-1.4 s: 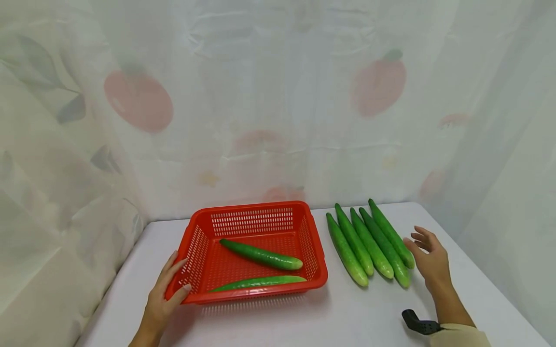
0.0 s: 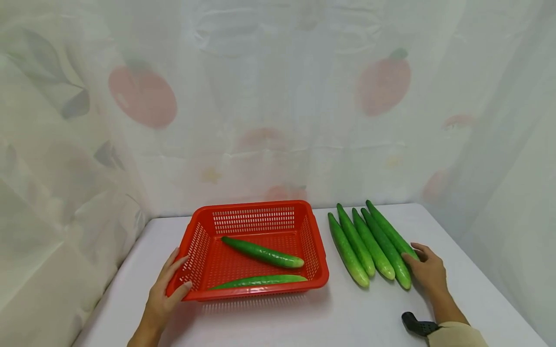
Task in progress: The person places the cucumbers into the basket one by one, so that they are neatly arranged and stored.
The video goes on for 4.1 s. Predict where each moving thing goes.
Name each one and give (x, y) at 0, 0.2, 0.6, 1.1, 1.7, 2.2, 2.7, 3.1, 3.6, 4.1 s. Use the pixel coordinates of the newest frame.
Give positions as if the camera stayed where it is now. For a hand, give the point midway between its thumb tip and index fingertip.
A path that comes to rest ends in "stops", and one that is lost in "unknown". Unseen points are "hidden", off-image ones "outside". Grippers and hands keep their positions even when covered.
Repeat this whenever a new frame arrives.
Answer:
long green cucumber: (391, 232) (394, 234) (399, 236) (405, 229) (399, 218) (385, 216) (371, 213) (358, 213) (332, 215) (303, 222)
right hand: (405, 250) (410, 251) (420, 250) (427, 243) (424, 232) (412, 226) (401, 222) (389, 221) (366, 219) (335, 223)

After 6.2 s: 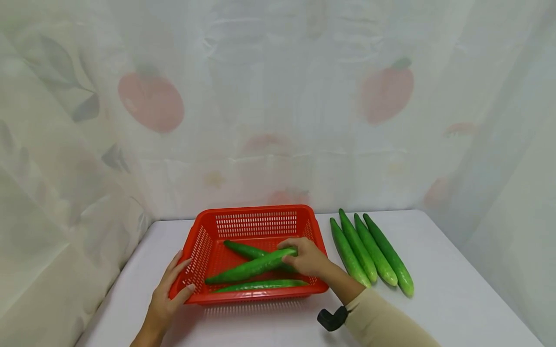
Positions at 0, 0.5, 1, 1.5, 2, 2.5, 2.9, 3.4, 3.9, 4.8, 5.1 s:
right hand: (273, 255) (273, 262) (271, 255) (285, 237) (307, 231) (339, 226) (362, 227) (389, 230) (403, 234) (402, 248) (399, 254)

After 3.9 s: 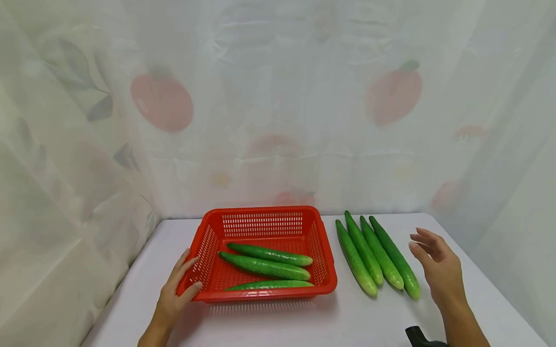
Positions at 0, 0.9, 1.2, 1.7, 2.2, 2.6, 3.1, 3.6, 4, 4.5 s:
dark green cucumber: (396, 255) (396, 255) (396, 255) (396, 255) (394, 253) (395, 253) (403, 250) (400, 240) (392, 235) (372, 223)
right hand: (410, 237) (408, 251) (406, 258) (406, 265) (411, 266) (405, 269) (418, 265) (416, 257) (411, 251) (395, 240)

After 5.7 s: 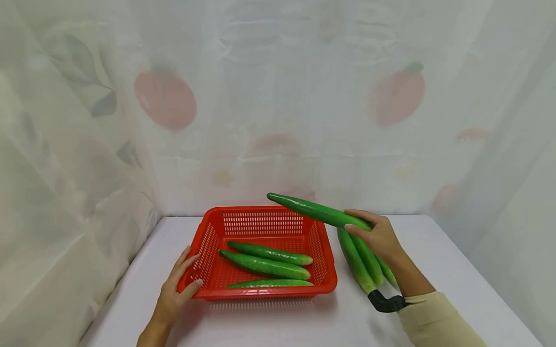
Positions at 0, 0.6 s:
dark green cucumber: (320, 213) (296, 215)
right hand: (340, 220) (312, 217)

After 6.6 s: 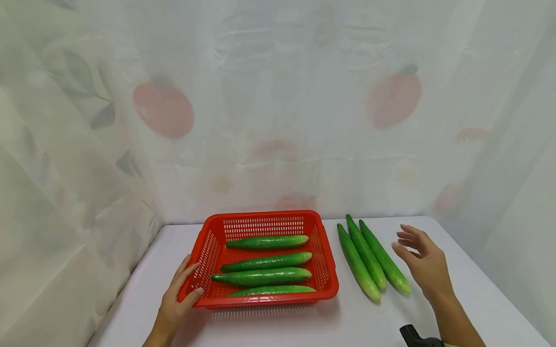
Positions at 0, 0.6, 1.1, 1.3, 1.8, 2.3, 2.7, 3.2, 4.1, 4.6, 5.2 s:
long green cucumber: (385, 257) (385, 257) (385, 257) (385, 257) (383, 256) (383, 257) (384, 256) (391, 255) (393, 245) (394, 239) (387, 233)
right hand: (393, 236) (397, 247) (395, 255) (393, 258) (388, 264) (388, 268) (394, 268) (403, 266) (407, 261) (409, 254) (405, 248)

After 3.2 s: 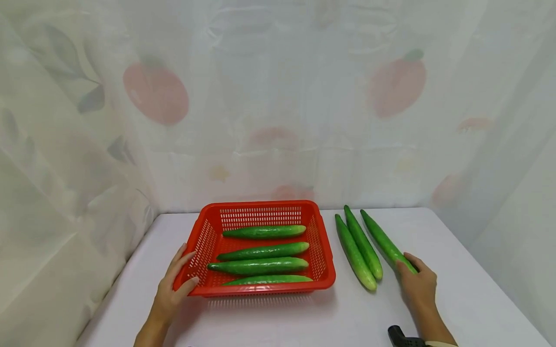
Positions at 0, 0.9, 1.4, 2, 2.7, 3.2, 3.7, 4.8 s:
long green cucumber: (388, 246) (391, 236) (392, 230) (385, 224) (370, 218) (357, 210) (332, 205) (286, 205)
right hand: (400, 257) (405, 252) (406, 246) (404, 239) (389, 232) (379, 223) (356, 214) (308, 205)

